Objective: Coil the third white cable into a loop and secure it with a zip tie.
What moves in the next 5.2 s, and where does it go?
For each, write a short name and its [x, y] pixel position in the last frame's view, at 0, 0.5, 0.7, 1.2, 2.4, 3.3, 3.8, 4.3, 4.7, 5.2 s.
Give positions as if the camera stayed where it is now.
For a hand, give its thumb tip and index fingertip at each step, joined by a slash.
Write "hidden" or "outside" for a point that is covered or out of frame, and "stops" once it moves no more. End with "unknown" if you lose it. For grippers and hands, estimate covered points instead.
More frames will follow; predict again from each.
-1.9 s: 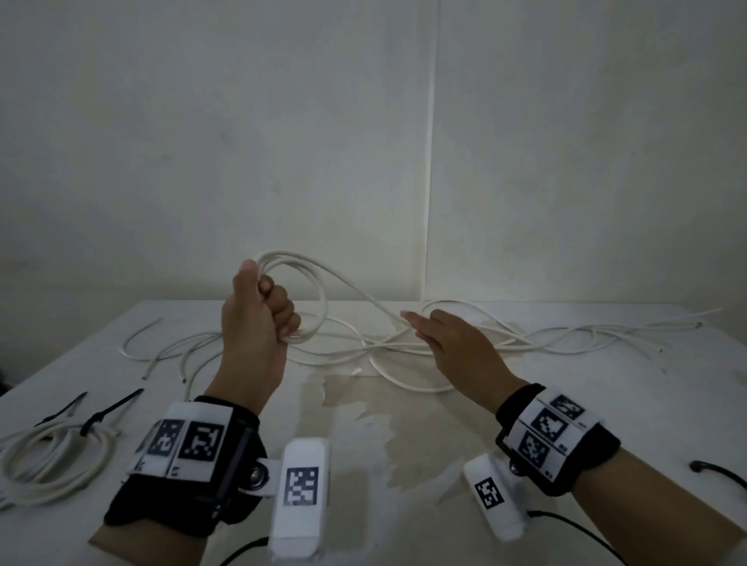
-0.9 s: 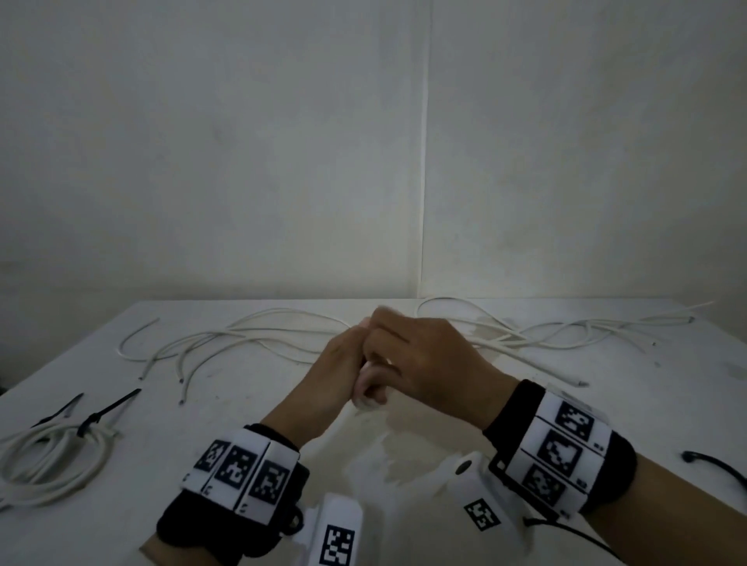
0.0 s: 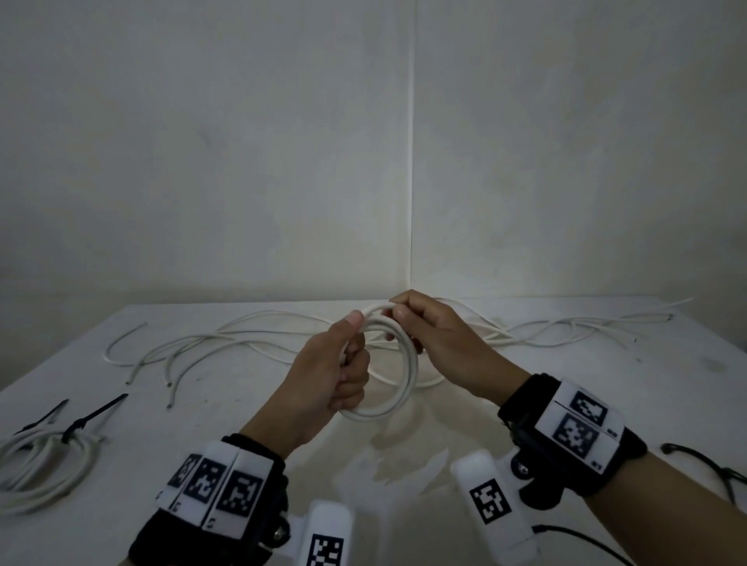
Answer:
white cable: [379, 366] [379, 350] [378, 349] [388, 367] [387, 351] [377, 348] [377, 353] [371, 355] [377, 367] [392, 371]
left hand: [357, 309]/[350, 349] [348, 305]/[357, 342] [343, 304]/[353, 341] [363, 306]/[366, 354] [366, 292]/[376, 340] [345, 293]/[341, 336] [341, 300]/[342, 339] [338, 311]/[348, 349] [350, 336]/[371, 359] [365, 338]/[380, 360]
right hand: [391, 305]/[377, 321] [388, 299]/[380, 319] [387, 296]/[375, 318] [421, 269]/[414, 292] [390, 306]/[385, 315] [387, 311]/[379, 335] [384, 333]/[378, 347] [386, 319]/[372, 331] [394, 333]/[380, 340] [398, 343]/[391, 343]

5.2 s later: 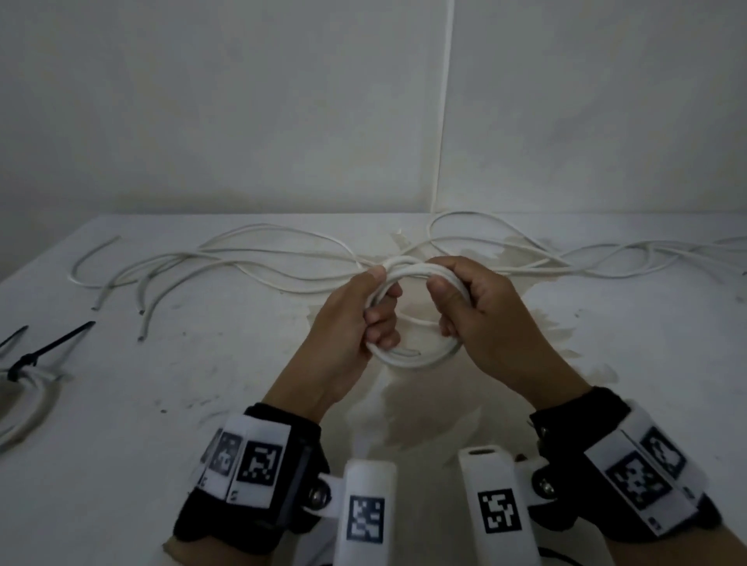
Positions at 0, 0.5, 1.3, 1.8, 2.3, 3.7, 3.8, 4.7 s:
white cable: [414, 314] [414, 323] [411, 313] [429, 326] [428, 304] [434, 327] [436, 328] [559, 393]
left hand: [377, 265]/[397, 297] [385, 265]/[392, 305] [372, 251]/[383, 294] [424, 261]/[422, 298] [396, 248]/[416, 286] [401, 245]/[414, 305] [402, 249]/[411, 309] [540, 287]/[534, 354]
right hand: [425, 275]/[414, 274] [416, 272]/[408, 275] [427, 265]/[407, 269] [436, 264]/[425, 278] [445, 248]/[424, 247] [440, 257]/[409, 250] [438, 255]/[411, 247] outside

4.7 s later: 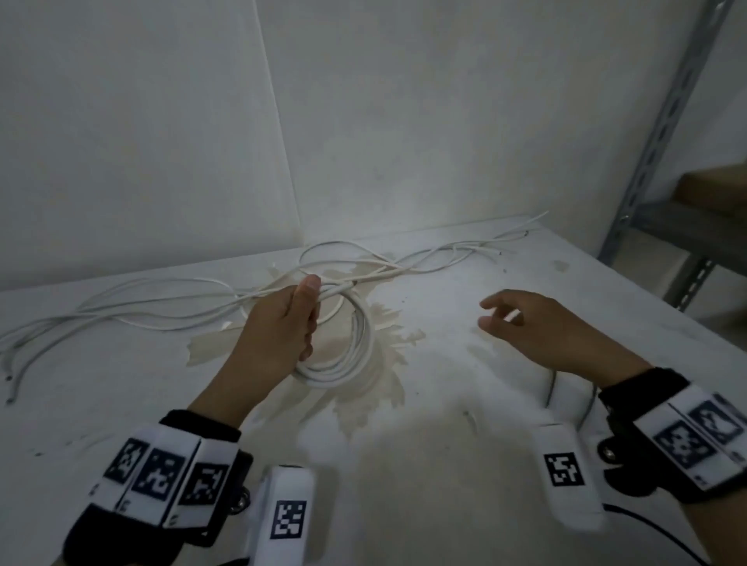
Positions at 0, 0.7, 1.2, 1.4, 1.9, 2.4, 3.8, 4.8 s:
white cable: [335, 336] [353, 335] [312, 329] [295, 324] [264, 329] [262, 329] [259, 337] [243, 331]
black zip tie: hidden [546, 344] [487, 333] [374, 305] [280, 308] [253, 321] [251, 302] [228, 292]
left hand: [313, 273]/[312, 313] [329, 275]/[333, 315] [285, 272]/[289, 310] [263, 270]/[272, 311] [238, 282]/[251, 324] [226, 277]/[253, 293] [231, 271]/[250, 309] [225, 267]/[242, 295]
right hand: [476, 318]/[476, 308] [552, 354]/[555, 349] [481, 319]/[476, 328] [377, 307]/[375, 307] [283, 309]/[299, 291] [262, 322]/[240, 317] [244, 296]/[251, 315] [243, 253]/[244, 257]

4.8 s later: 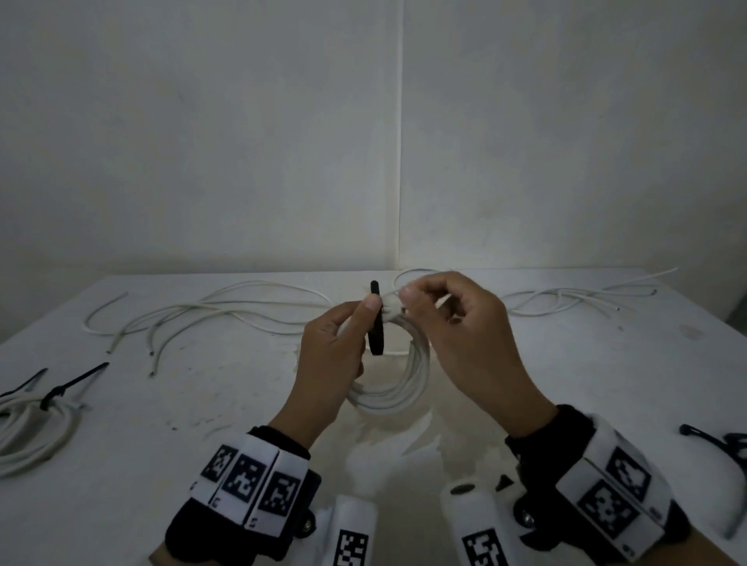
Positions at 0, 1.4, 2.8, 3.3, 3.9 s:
white cable: [389, 359] [424, 383] [380, 340] [335, 333] [231, 362]
black zip tie: [376, 319] [424, 282] [386, 266] [339, 257] [250, 289]
left hand: [373, 294]/[391, 324] [419, 309]/[439, 332] [343, 283]/[361, 318] [294, 300]/[321, 316] [194, 335]/[211, 349]
right hand: [402, 285]/[401, 290] [418, 260]/[423, 275] [402, 273]/[378, 300] [359, 279]/[331, 275] [246, 308]/[258, 283]

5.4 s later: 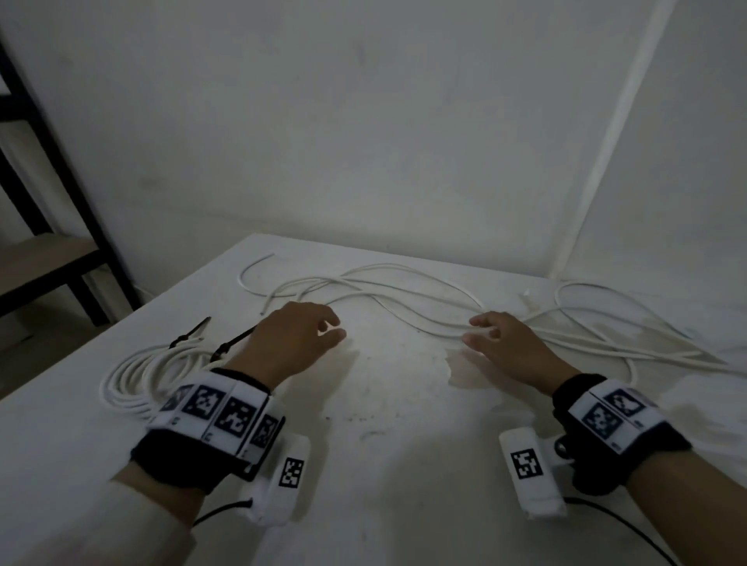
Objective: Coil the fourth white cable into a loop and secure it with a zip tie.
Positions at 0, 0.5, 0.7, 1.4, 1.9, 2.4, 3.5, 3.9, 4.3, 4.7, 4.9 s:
white cable: [519, 327] [519, 327] [519, 327] [481, 318] [530, 274] [614, 260] [550, 323] [543, 314] [547, 340] [558, 339] [558, 340]
left hand: [346, 326]/[338, 320] [342, 334]/[328, 314] [342, 333]/[328, 314] [333, 330]/[324, 304] [409, 292]/[387, 321] [449, 294]/[438, 335] [482, 225]/[502, 251] [559, 264]/[579, 302] [578, 287]/[604, 335] [576, 283]/[595, 322] [584, 286]/[595, 321]
right hand: [462, 336]/[467, 323] [443, 338]/[443, 315] [447, 321]/[448, 321] [444, 313]/[452, 316] [544, 272]/[534, 269] [671, 254]/[668, 249] [663, 346]/[617, 350] [583, 308]/[569, 310] [587, 290]/[571, 305] [615, 281]/[594, 308] [617, 286]/[604, 314]

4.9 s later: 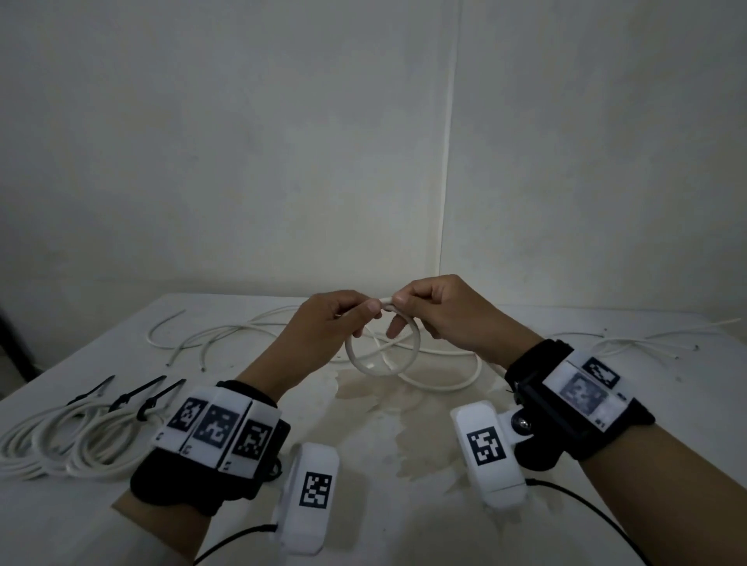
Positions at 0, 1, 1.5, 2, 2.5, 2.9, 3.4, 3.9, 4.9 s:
white cable: [383, 340] [403, 347] [383, 345] [388, 346] [393, 354] [386, 340] [335, 307] [323, 324] [371, 358]
left hand: [375, 297]/[381, 319] [380, 333]/[394, 341] [369, 320]/[352, 342] [374, 318]/[371, 338] [371, 315]/[376, 359] [363, 301]/[365, 336] [288, 278]/[281, 306] [280, 279]/[269, 307] [358, 316]/[354, 354]
right hand: [392, 294]/[385, 313] [405, 300]/[405, 318] [406, 304]/[401, 323] [410, 307]/[404, 327] [406, 309]/[405, 329] [402, 299]/[399, 322] [447, 306]/[448, 306] [401, 347]/[399, 361] [375, 300]/[380, 304]

